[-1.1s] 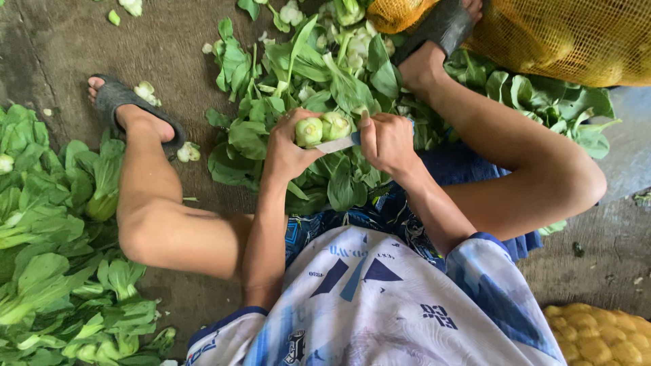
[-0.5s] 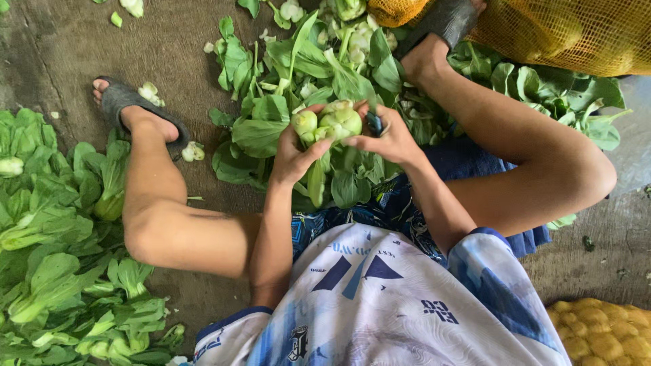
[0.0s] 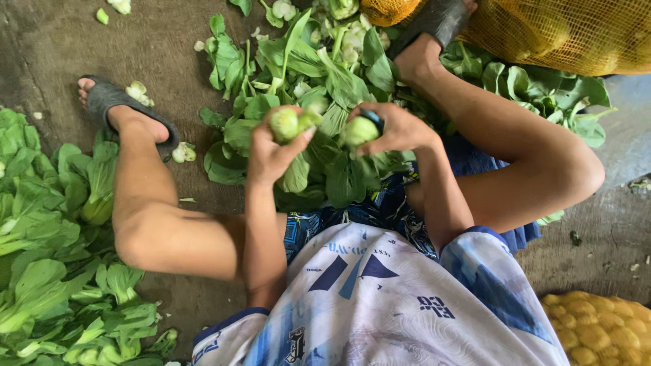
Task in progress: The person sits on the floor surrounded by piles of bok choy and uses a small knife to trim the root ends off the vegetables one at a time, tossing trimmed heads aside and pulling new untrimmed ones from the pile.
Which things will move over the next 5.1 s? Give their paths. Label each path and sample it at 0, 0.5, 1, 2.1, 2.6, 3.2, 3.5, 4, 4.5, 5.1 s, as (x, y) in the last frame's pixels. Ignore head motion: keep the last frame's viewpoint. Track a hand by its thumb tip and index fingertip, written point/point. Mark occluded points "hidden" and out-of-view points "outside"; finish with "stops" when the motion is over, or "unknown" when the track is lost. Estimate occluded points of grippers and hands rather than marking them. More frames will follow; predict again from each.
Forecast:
small blue-handled knife: (372, 119) (334, 129) (351, 107) hidden (439, 100) (390, 116) (389, 113) (385, 119) (367, 122) (366, 128)
small bok choy head: (284, 124) (302, 126) (307, 137) (371, 102) hidden hidden hidden hidden hidden hidden
small bok choy head: (359, 131) (342, 146) (359, 123) (400, 107) hidden hidden hidden hidden hidden hidden
left hand: (310, 134)/(302, 113) (330, 140)/(300, 111) (324, 149)/(309, 124) (350, 150)/(333, 107) outside outside (384, 31)/outside outside outside (323, 45)/outside
right hand: (361, 155)/(353, 125) (337, 158)/(334, 122) (351, 136)/(354, 106) (379, 120)/(381, 90) (423, 109)/(418, 101) (377, 123)/(370, 127) (375, 120)/(368, 126) (370, 122)/(367, 127) (350, 130)/(347, 132) (353, 131)/(349, 131)

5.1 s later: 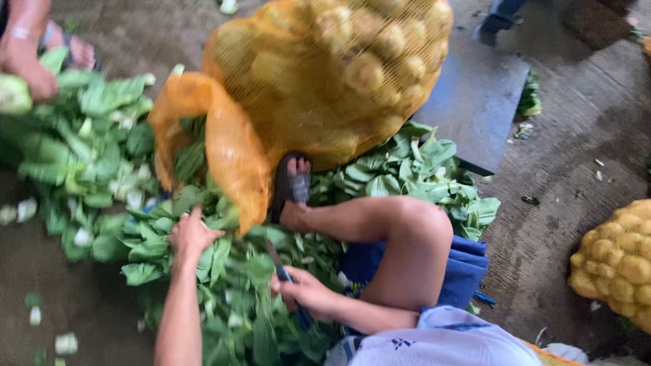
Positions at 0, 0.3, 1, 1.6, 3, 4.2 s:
small blue-handled knife: (283, 274) (289, 275) (289, 237) (272, 242) (267, 239) (308, 129)
large bok choy head: hidden (197, 242) (184, 225) (164, 263) (231, 282) (311, 190)
bunch of leafy bok choy: (178, 234) (216, 286) (191, 298) stops
left hand: (224, 234)/(197, 205) (215, 319)/(181, 287) (196, 246)/(156, 246) (199, 255)/(145, 256) (266, 285)/(229, 263) (248, 274)/(199, 272)
right hand: (274, 286)/(273, 287) (281, 289)/(284, 286) (287, 241)/(277, 240) (272, 257)/(262, 249) (270, 238)/(284, 225) (344, 158)/(315, 141)

